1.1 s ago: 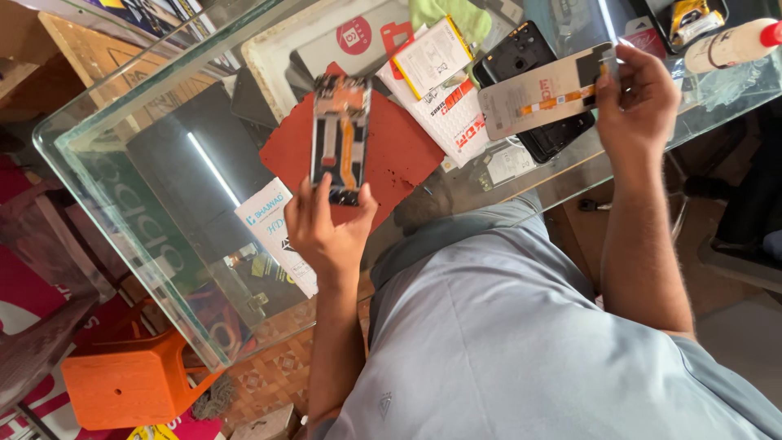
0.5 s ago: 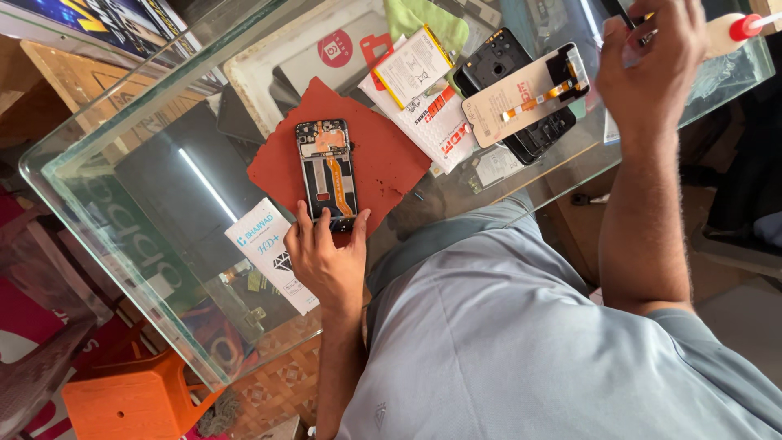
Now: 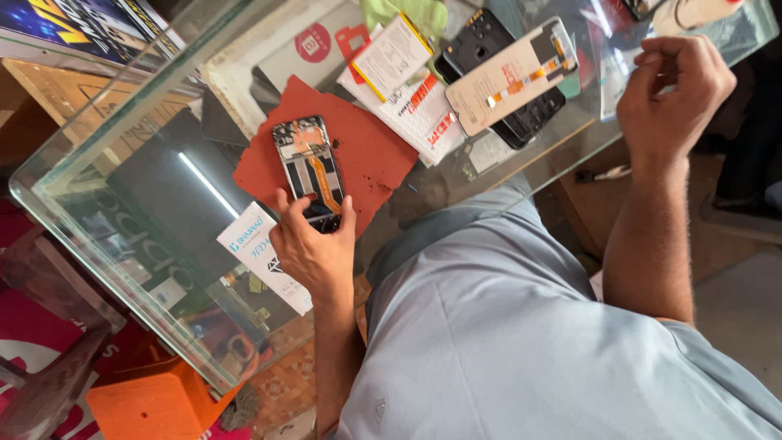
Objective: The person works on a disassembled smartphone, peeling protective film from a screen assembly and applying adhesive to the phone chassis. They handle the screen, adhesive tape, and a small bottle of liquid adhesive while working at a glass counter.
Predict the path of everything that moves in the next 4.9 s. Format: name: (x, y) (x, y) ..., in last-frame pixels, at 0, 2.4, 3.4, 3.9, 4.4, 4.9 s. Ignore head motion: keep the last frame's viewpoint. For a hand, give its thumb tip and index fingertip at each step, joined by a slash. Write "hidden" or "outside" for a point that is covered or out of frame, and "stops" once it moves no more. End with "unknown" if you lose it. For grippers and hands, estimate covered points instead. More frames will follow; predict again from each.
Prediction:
disassembled phone chassis: (310, 174) (359, 171) (367, 166) (367, 169) (360, 175) (360, 175)
yellow adhesive tube: hidden hidden hidden (616, 17) (475, 153) (441, 199)
small white tube cap: hidden hidden hidden outside (445, 160) (447, 237)
left hand: (347, 200)/(305, 202) (381, 159)/(313, 136) (388, 189)/(388, 155) (405, 204)/(397, 199) (305, 245)/(302, 233) (425, 215)/(405, 182)
right hand: (667, 67)/(648, 54) (714, 4)/outside outside (616, 27)/(626, 21) (471, 155)/(470, 147) (451, 188)/(439, 168)

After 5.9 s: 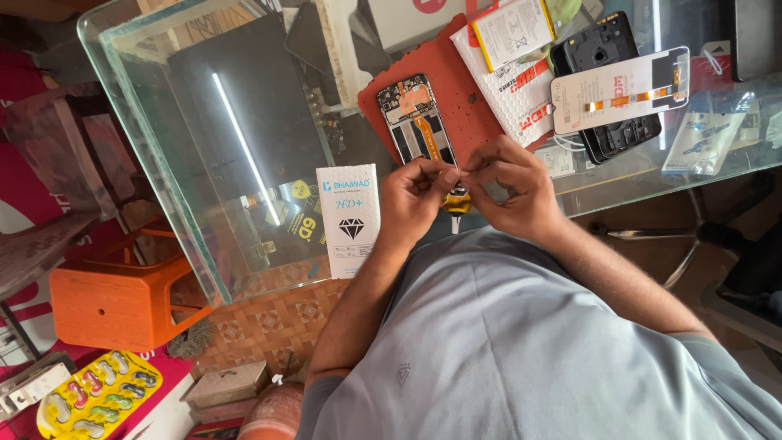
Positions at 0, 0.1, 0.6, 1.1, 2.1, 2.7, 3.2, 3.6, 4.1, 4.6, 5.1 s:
disassembled phone chassis: (417, 130) (417, 130) (417, 130) (417, 130) (417, 130) (417, 130) (417, 130) (417, 130) (417, 130) (417, 130) (453, 152)
yellow adhesive tube: (457, 196) (448, 192) (400, 169) (395, 163) (457, 189) (460, 196) (455, 176) (492, 154) (506, 165) (611, 134) (582, 135)
small white tube cap: (456, 225) (444, 221) (403, 196) (397, 188) (455, 222) (458, 228) (453, 202) (458, 171) (484, 139) (509, 107) (533, 82)
red work mat: (447, 108) (447, 108) (447, 108) (446, 111) (451, 152) stops
white bubble pouch with red print: (513, 86) (513, 86) (507, 48) (568, 52) stops
yellow-edged phone battery: (513, 32) (513, 32) (524, 23) (570, 11) stops
left hand: (453, 175)/(453, 170) (439, 172)/(440, 167) (390, 152)/(383, 147) (385, 147)/(378, 141) (453, 162)/(450, 174) (457, 162)/(460, 163) (449, 162)/(449, 149) (478, 185)/(459, 142) (472, 180)/(471, 169) (518, 90)/(498, 111) (459, 141)/(411, 97)
right hand: (470, 185)/(464, 177) (482, 180)/(466, 164) (497, 94)/(483, 69) (503, 104)/(505, 69) (467, 175)/(468, 152) (471, 173)/(466, 162) (468, 168)/(468, 162) (491, 158)/(496, 156) (501, 169)/(493, 166) (600, 135)/(601, 127) (587, 136)/(585, 140)

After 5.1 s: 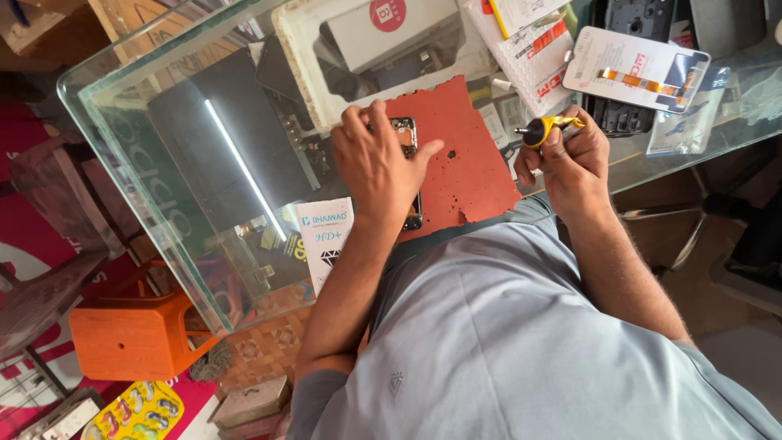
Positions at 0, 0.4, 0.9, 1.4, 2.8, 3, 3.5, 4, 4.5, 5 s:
disassembled phone chassis: (407, 165) (354, 134) (377, 180) (374, 180) (355, 176) stops
yellow adhesive tube: (549, 128) (506, 138) (465, 123) (446, 119) (407, 121) stops
left hand: (433, 146)/(379, 110) (364, 140)/(351, 121) (375, 134)/(373, 141) (378, 139)/(371, 129) (373, 137)/(373, 130) stops
right hand: (554, 129)/(553, 133) (507, 138)/(510, 140) (466, 123)/(468, 121) (443, 120)/(447, 119) (420, 124)/(415, 115) stops

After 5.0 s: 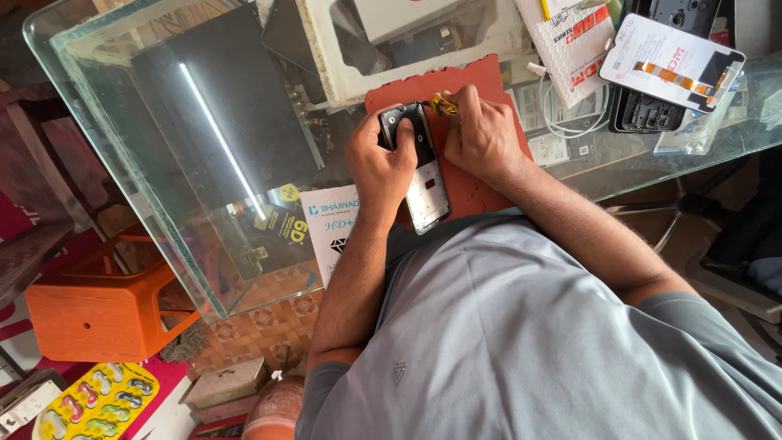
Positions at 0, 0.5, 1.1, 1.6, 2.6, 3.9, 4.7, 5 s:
disassembled phone chassis: (415, 169) (411, 165) (412, 151) stops
yellow adhesive tube: (444, 106) (446, 106) (457, 91) (440, 91) (440, 93) (443, 110) (446, 122) (446, 128)
left hand: (405, 121)/(405, 113) (399, 117)/(394, 103) (396, 101)/(391, 80) (400, 101)/(399, 89) stops
right hand: (460, 113)/(457, 101) (460, 114)/(457, 102) (459, 98)/(466, 92) (452, 102)/(453, 89) (459, 107)/(451, 89) (463, 124)/(449, 101) (469, 137)/(454, 116) (469, 141)/(454, 121)

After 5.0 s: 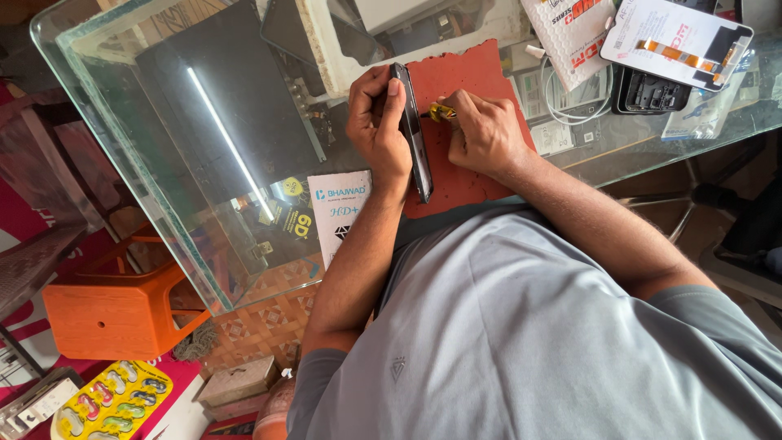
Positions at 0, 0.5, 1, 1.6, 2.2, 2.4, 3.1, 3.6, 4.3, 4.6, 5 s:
yellow adhesive tube: (441, 112) (443, 122) (445, 129) (444, 138) (445, 147) (447, 151) (449, 164) (449, 174) (459, 145) (451, 141) (448, 139)
right hand: (465, 126)/(449, 105) (471, 136)/(451, 116) (471, 143)/(450, 122) (472, 148)/(451, 132) (472, 158)/(450, 141) (474, 163)/(450, 144) (478, 171)/(455, 156) (478, 177)/(453, 166) (459, 147)/(474, 143) (459, 143)/(466, 141) (462, 146)/(462, 137)

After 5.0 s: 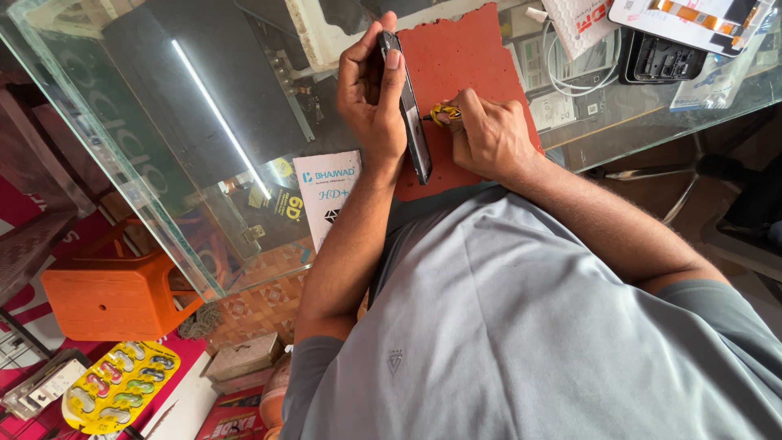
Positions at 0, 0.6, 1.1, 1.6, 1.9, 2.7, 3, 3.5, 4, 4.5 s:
disassembled phone chassis: (408, 108) (408, 107) (405, 106) (406, 106) (405, 106) (403, 105) (404, 105) (385, 97) (380, 85) (380, 82)
yellow adhesive tube: (445, 114) (445, 120) (445, 132) (447, 131) (446, 137) (447, 151) (447, 156) (478, 109) (464, 63) (442, 55)
left hand: (393, 59)/(380, 31) (392, 58)/(380, 30) (390, 57)/(377, 26) (389, 58)/(378, 30) (389, 58)/(378, 30) (388, 56)/(375, 30) (387, 55)/(375, 27) (361, 60)/(357, 59) (372, 99)/(339, 78) (374, 91)/(344, 64)
right hand: (460, 121)/(460, 112) (454, 121)/(462, 122) (463, 137)/(459, 127) (465, 138)/(461, 130) (463, 143)/(460, 134) (468, 153)/(463, 149) (470, 156)/(465, 153) (471, 113)/(471, 108) (462, 65)/(477, 64) (448, 60)/(461, 60)

